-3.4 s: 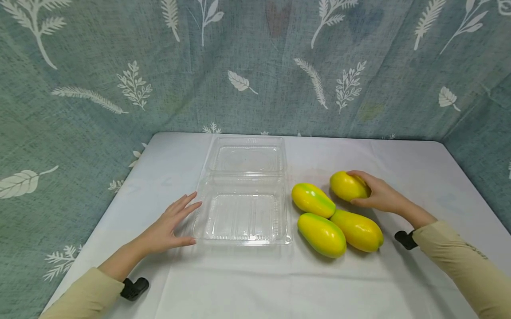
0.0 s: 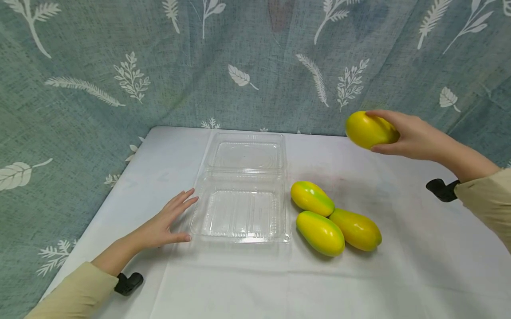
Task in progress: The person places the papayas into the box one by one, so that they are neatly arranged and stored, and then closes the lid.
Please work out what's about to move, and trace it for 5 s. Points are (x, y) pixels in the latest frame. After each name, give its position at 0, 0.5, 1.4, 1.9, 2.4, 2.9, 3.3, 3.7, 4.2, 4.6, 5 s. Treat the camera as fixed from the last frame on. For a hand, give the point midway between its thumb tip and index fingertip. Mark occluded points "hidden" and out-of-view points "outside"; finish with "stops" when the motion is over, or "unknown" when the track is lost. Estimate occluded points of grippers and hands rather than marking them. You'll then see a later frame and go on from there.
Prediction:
yellow papaya: (372, 130) (351, 124) (313, 126) (295, 134) (285, 143) (277, 152) (273, 163) (269, 172) (266, 181) (265, 185) (262, 188)
right hand: (359, 131) (338, 126) (302, 128) (287, 137) (276, 146) (269, 156) (263, 165) (259, 174) (255, 180) (255, 185) (250, 188)

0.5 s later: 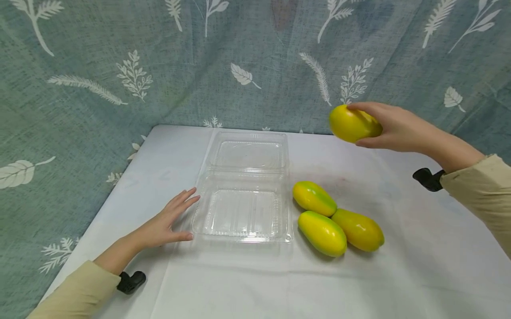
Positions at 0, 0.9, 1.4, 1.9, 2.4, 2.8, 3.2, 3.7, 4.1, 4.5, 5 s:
yellow papaya: (355, 124) (317, 125) (299, 134) (289, 143) (280, 152) (275, 163) (272, 172) (269, 181) (267, 185) (264, 188) (261, 191)
right hand: (341, 125) (306, 127) (290, 136) (279, 145) (271, 156) (266, 165) (261, 173) (258, 180) (257, 185) (252, 188) (249, 192)

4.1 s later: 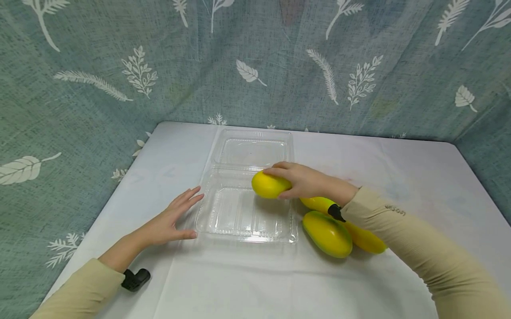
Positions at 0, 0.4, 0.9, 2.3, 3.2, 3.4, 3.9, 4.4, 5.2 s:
yellow papaya: (272, 184) (269, 187) (266, 190) (267, 196) (265, 217) stops
right hand: (262, 184) (257, 187) (254, 191) (267, 189) (302, 180) (309, 182) (322, 192) (330, 203) (338, 211)

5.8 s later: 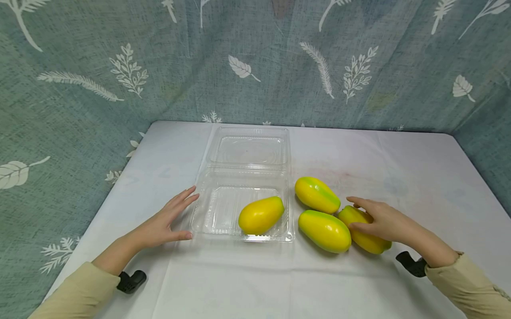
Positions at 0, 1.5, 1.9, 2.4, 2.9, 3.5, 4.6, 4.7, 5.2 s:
yellow papaya with green tip: (366, 230) (367, 217) (364, 206) (356, 196) (343, 185) (331, 177) (299, 164) (295, 164) (282, 170)
right hand: (336, 212) (344, 199) (343, 188) (334, 180) (323, 171) (311, 163) (283, 151) (280, 151) (267, 159)

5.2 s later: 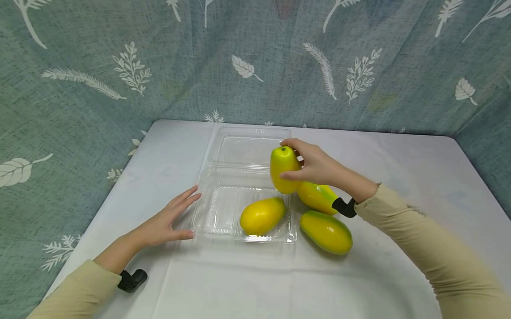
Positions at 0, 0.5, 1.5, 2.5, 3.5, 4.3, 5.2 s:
yellow papaya with green tip: (286, 170) (280, 177) (277, 186) (272, 190) stops
right hand: (270, 159) (268, 168) (268, 181) (267, 188) (269, 188) (297, 175) (309, 192)

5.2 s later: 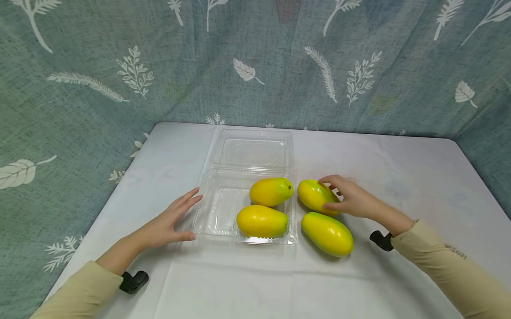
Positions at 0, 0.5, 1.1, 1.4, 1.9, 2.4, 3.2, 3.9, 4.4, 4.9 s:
yellow papaya with green streak: (319, 198) (318, 196) (317, 195) (317, 192) (322, 181) (318, 169) (291, 160) (267, 161) (253, 168) (240, 174)
right hand: (310, 194) (307, 192) (305, 190) (305, 187) (311, 177) (309, 166) (284, 159) (259, 159) (242, 165) (230, 171)

